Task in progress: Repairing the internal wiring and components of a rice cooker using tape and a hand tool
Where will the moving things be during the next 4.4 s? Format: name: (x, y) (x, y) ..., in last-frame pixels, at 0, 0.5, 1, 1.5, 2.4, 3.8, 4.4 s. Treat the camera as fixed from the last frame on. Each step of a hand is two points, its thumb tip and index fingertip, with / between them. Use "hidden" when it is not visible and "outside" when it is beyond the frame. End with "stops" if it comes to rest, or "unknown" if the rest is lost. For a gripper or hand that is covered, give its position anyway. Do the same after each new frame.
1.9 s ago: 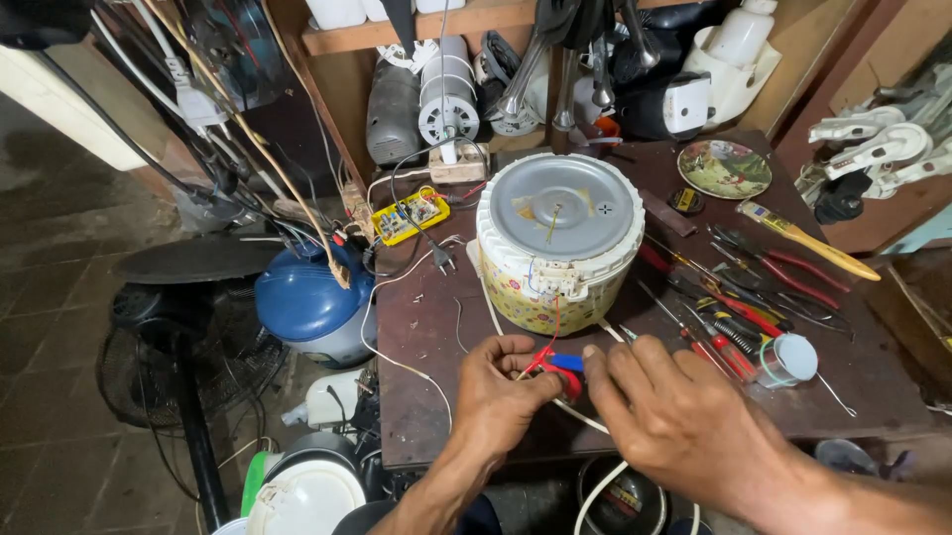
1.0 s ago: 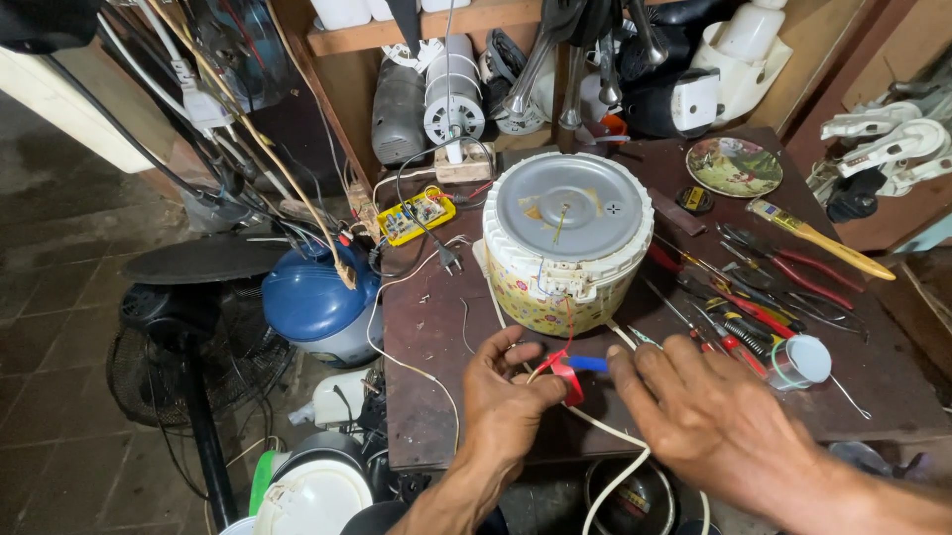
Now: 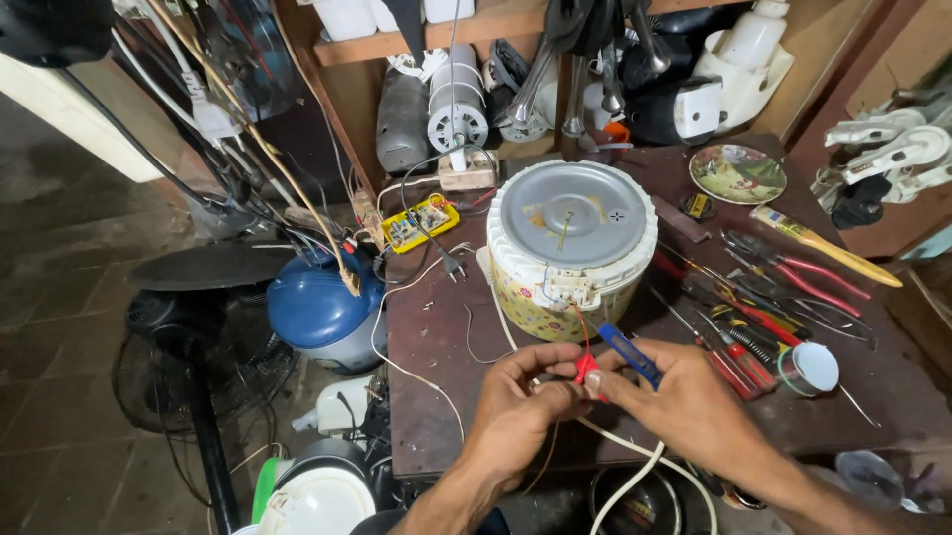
blue utility knife: (629, 354) (618, 353) (606, 347) (691, 354) (663, 340) (702, 343) (702, 343)
red tape roll: (588, 373) (583, 362) (579, 353) (649, 360) (655, 353) (671, 347) (671, 347)
tan and red wire with taped splice: (577, 372) (575, 352) (566, 352) (550, 350) (541, 349) (530, 224) (555, 224)
left hand: (584, 388)/(582, 357) (584, 354)/(584, 364) (551, 353)/(560, 355) (542, 326)/(549, 340) (531, 332)/(549, 348) (499, 200)/(510, 200) (524, 221)/(526, 201)
right hand: (591, 379)/(589, 380) (587, 377)/(589, 373) (584, 361)/(595, 374) (653, 371)/(662, 386) (662, 364)/(686, 346) (594, 221)/(576, 210) (551, 222)/(555, 224)

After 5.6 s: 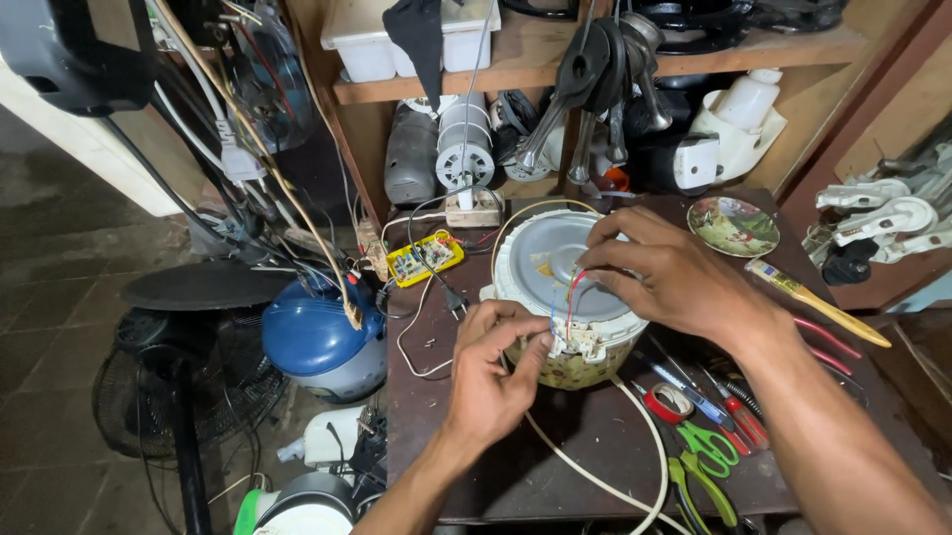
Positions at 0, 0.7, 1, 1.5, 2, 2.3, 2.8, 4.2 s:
tan and red wire with taped splice: (577, 279) (556, 284) (591, 299) (638, 307) (591, 281) (566, 263) (557, 276) (553, 294)
thin blue wire: (553, 317) (554, 331) (554, 337) (569, 343) (566, 316) (566, 316) (556, 313) (592, 327)
left hand: (547, 340)/(549, 323) (541, 340)/(539, 315) (549, 346)/(560, 317) (536, 373)/(566, 345) (565, 377)/(567, 377) (551, 357)/(561, 352) (547, 299)/(549, 295) (492, 277)/(489, 252)
right hand: (590, 281)/(578, 265) (563, 289)/(560, 281) (606, 299)/(597, 295) (645, 299)/(636, 293) (596, 282)/(592, 260) (582, 271)/(557, 254) (564, 268)/(552, 277) (631, 251)/(625, 241)

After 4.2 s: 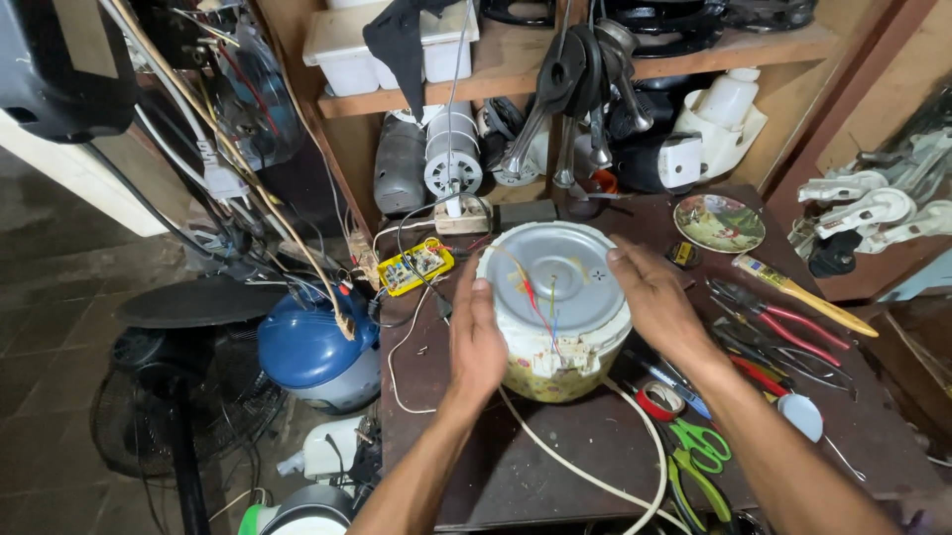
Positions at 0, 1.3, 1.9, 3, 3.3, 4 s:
tan and red wire with taped splice: (528, 288) (528, 288) (528, 288) (535, 318) stops
thin blue wire: (553, 315) (553, 315) (553, 315) (553, 315) (553, 315) (604, 325)
left hand: (475, 284)/(473, 258) (491, 316)/(485, 275) (490, 313)/(487, 271) (533, 324)/(537, 310) (530, 323)/(536, 310) (537, 324)/(537, 309)
right hand: (612, 253)/(608, 243) (598, 274)/(590, 260) (603, 272)/(591, 266) (596, 270)/(590, 251) (627, 264)/(619, 242) (598, 348)/(597, 352)

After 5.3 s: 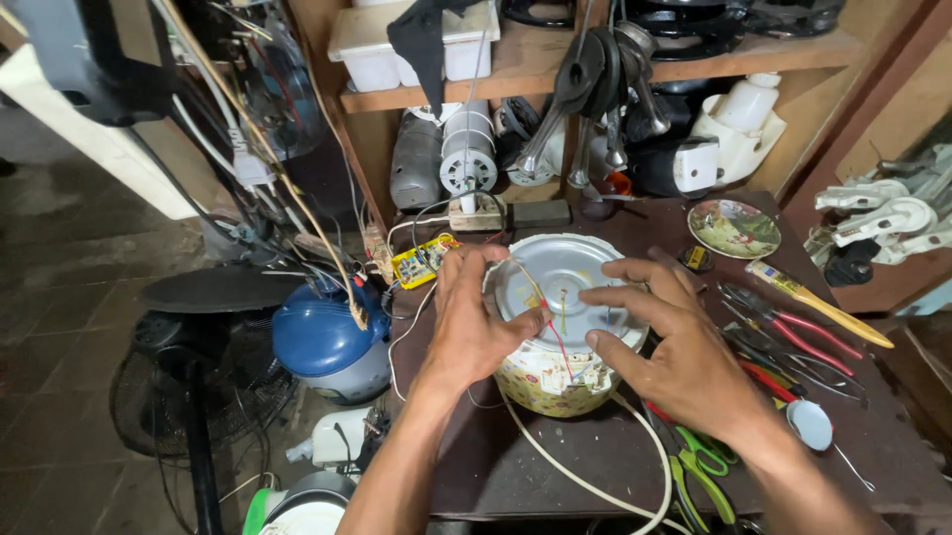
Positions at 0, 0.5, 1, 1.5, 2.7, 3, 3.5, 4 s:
coiled silver foil tape: (809, 424) (809, 424) (809, 424) (801, 424) (614, 502) (527, 433) (574, 468) (582, 505)
thin green ring: hidden hidden (794, 421) (784, 424) (627, 520) outside hidden hidden
left hand: (543, 317)/(508, 259) (540, 312)/(488, 252) (472, 289)/(452, 261) (410, 365)/(407, 345) (615, 485)/(600, 507) (511, 430)/(521, 446) (585, 497)/(557, 492) (595, 496)/(578, 503)
right hand: (594, 339)/(581, 303) (548, 304)/(538, 301) (829, 261)/(776, 236) (792, 453)/(793, 431) (644, 504)/(631, 484) outside (612, 487)/(619, 459) (614, 486)/(618, 479)

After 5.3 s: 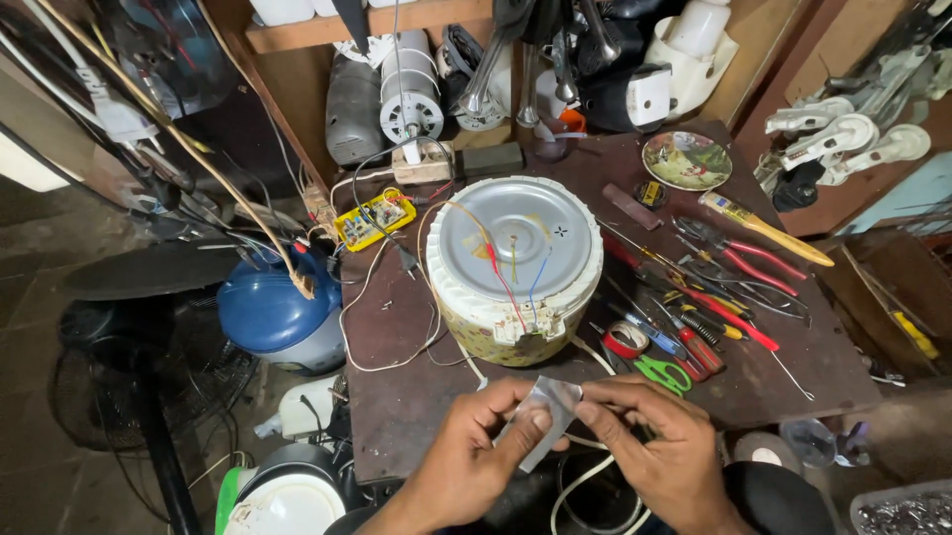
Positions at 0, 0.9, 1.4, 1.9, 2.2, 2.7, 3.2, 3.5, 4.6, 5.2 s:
coiled silver foil tape: (544, 416) (547, 425) (550, 423) (553, 423) (557, 418) (556, 416) (562, 418) (551, 429) (548, 452) (545, 454)
left hand: (550, 413)/(567, 402) (554, 405)/(564, 429) (567, 417)/(586, 395) (553, 442)/(566, 378) (577, 439)/(574, 379) (584, 436)/(575, 377) (564, 420)/(591, 404) (569, 422)/(577, 415) (578, 436)/(579, 448) (574, 436)/(578, 445)
right hand: (583, 412)/(584, 396) (589, 406)/(590, 395) (589, 404)/(591, 380) (586, 445)/(588, 426) (593, 447)/(588, 434) (590, 438)/(583, 427) (604, 412)/(602, 401) (599, 423)/(595, 405) (594, 442)/(583, 435) (595, 443)/(585, 432)

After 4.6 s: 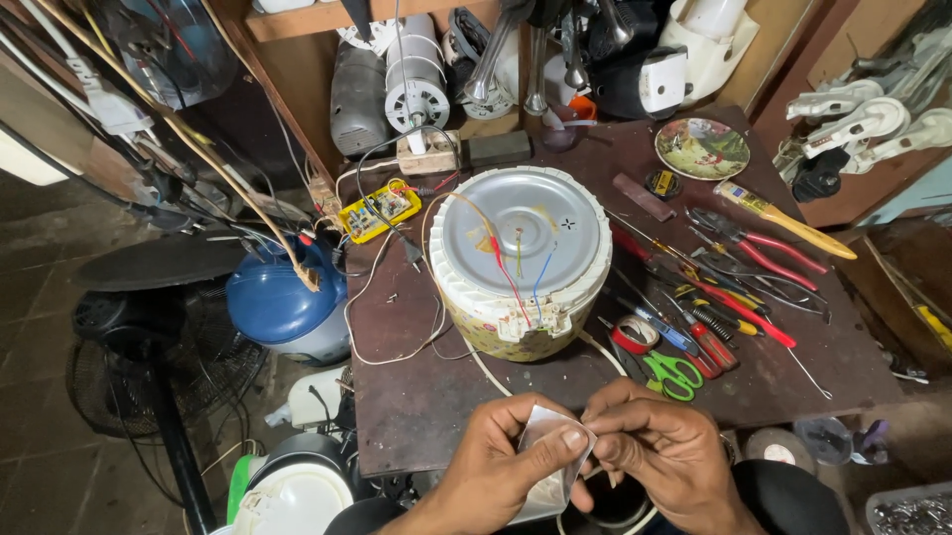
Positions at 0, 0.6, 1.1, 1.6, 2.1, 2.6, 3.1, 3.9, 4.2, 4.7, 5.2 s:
coiled silver foil tape: (552, 453) (549, 455) (549, 454) (549, 454) (549, 454) (549, 452) (550, 453) (572, 417) (578, 416) stops
left hand: (583, 439)/(584, 450) (579, 438)/(583, 447) (579, 433)/(583, 449) (578, 433)/(581, 450) (579, 433)/(579, 448) (580, 433)/(582, 447) (579, 433)/(581, 447) (580, 423)/(592, 403) (580, 424)/(585, 399) (585, 428)/(589, 402) (587, 427)/(592, 404)
right hand: (600, 443)/(589, 436) (601, 444)/(591, 433) (605, 435)/(585, 432) (601, 435)/(584, 434) (603, 436)/(586, 434) (601, 432)/(586, 433) (600, 436)/(586, 433) (597, 416)/(656, 450) (597, 425)/(651, 453) stops

